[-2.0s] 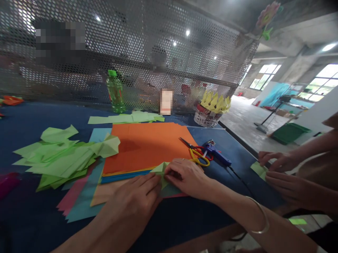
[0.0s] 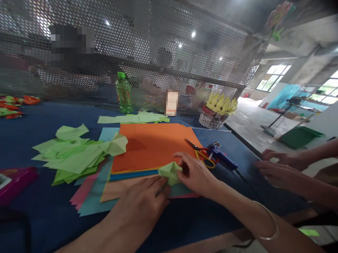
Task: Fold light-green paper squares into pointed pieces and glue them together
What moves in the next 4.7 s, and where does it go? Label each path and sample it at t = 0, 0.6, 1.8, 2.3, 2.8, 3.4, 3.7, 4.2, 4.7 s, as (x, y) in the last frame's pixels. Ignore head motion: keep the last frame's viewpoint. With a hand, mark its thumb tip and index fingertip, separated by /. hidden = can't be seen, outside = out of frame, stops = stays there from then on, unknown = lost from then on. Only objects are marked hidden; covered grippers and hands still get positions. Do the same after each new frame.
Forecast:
light-green folded paper piece: (170, 172) (169, 175) (168, 174) (169, 175) (170, 176) (166, 177) (167, 177) (170, 181) (168, 169)
left hand: (162, 194)/(170, 191) (160, 192)/(166, 184) (163, 203)/(173, 189) (164, 203)/(171, 191) (166, 190)/(173, 191) (168, 196)/(171, 202) (167, 195)/(171, 202) (165, 194)/(168, 203) (170, 199)/(180, 189)
right hand: (181, 172)/(172, 158) (179, 170)/(172, 171) (174, 175)/(175, 170) (174, 173)/(175, 174) (176, 173)/(171, 165) (169, 172)/(162, 168) (172, 172)/(159, 168) (171, 173)/(168, 171) (175, 163)/(172, 155)

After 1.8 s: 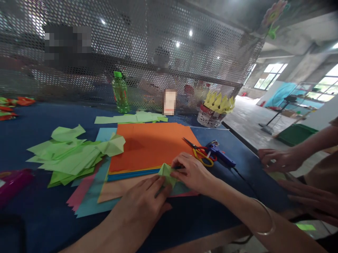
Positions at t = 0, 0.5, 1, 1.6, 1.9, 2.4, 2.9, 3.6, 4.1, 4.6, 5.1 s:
light-green folded paper piece: (167, 174) (167, 174) (168, 175) (165, 176) (166, 177) (169, 180) (166, 168) (162, 169) (162, 170) (165, 172) (166, 174)
left hand: (162, 202)/(171, 188) (163, 202)/(170, 190) (164, 189)/(171, 190) (166, 195)/(170, 200) (165, 194)/(169, 201) (163, 193)/(167, 202) (168, 197)/(178, 188) (164, 190)/(166, 192) (162, 193)/(164, 195) (161, 194)/(164, 193) (160, 190)/(163, 190)
right hand: (172, 174)/(174, 169) (173, 172)/(173, 173) (174, 172)/(169, 164) (168, 171)/(161, 168) (171, 171)/(157, 167) (170, 172)/(167, 170) (174, 162)/(170, 154) (172, 164)/(166, 152) (172, 172)/(166, 157) (180, 170)/(167, 170) (184, 178)/(175, 180)

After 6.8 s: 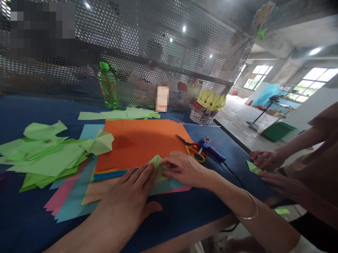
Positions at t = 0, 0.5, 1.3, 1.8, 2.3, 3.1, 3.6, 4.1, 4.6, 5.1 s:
left hand: (152, 199)/(157, 172) (157, 200)/(157, 176) (159, 198)/(158, 175) (156, 199)/(160, 174) (156, 200)/(158, 179) (155, 201)/(158, 178) (154, 201)/(158, 178) (154, 201)/(157, 179) (156, 198)/(157, 183) (156, 198)/(159, 181)
right hand: (164, 173)/(161, 166) (166, 172)/(160, 167) (168, 171)/(160, 167) (168, 172)/(161, 167) (167, 172)/(161, 168) (166, 172)/(161, 168) (166, 172)/(161, 168) (168, 177)/(166, 174) (171, 173)/(168, 174) (163, 169)/(163, 172)

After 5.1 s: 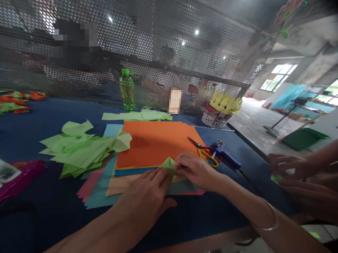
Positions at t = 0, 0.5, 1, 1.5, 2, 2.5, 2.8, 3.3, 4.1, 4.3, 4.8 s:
left hand: (169, 199)/(172, 182) (168, 203)/(177, 179) (170, 202)/(175, 183) (170, 198)/(172, 188) (171, 196)/(170, 191) (172, 196)/(171, 189) (170, 188)/(175, 176) (169, 196)/(177, 177) (172, 200)/(172, 186) stops
right hand: (177, 170)/(177, 173) (175, 169)/(174, 173) (181, 169)/(176, 176) (182, 169)/(176, 176) (180, 171)/(176, 176) (185, 174)/(178, 179) (190, 173)/(181, 182) (188, 172)/(177, 171) (181, 170)/(177, 176) stops

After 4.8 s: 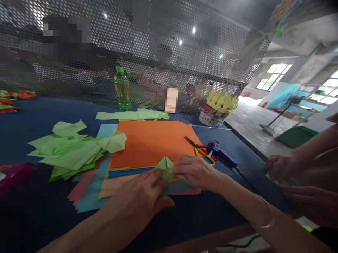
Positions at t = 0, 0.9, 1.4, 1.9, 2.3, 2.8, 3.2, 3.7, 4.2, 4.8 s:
left hand: (170, 199)/(168, 185) (162, 198)/(174, 176) (163, 201)/(171, 181) (171, 204)/(167, 184) (170, 198)/(167, 186) (173, 197)/(167, 185) (174, 195)/(169, 179) (172, 196)/(167, 180) (167, 194)/(167, 181) (165, 197)/(170, 182)
right hand: (177, 173)/(172, 177) (169, 171)/(173, 169) (171, 169)/(173, 168) (176, 164)/(173, 164) (182, 162)/(167, 159) (173, 162)/(167, 167) (174, 162)/(170, 166) (175, 167)/(170, 168) (175, 167)/(171, 169) (179, 168)/(174, 170)

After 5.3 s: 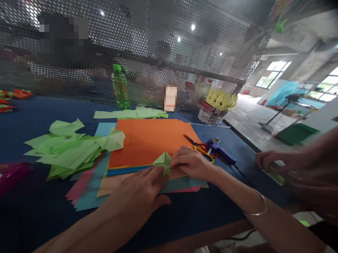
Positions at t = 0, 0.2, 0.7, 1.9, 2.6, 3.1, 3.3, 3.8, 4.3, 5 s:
left hand: (165, 194)/(170, 180) (165, 194)/(169, 181) (166, 193)/(167, 185) (164, 195)/(166, 180) (166, 193)/(162, 186) (165, 193)/(162, 185) (165, 193)/(163, 184) (163, 196)/(168, 178) (163, 199)/(165, 181) (167, 197)/(164, 182)
right hand: (177, 164)/(171, 170) (177, 164)/(171, 170) (176, 168)/(171, 173) (175, 167)/(171, 173) (175, 170)/(173, 176) (175, 170)/(171, 174) (175, 171)/(172, 175) (181, 169)/(176, 177) (184, 168)/(175, 174) (187, 161)/(172, 162)

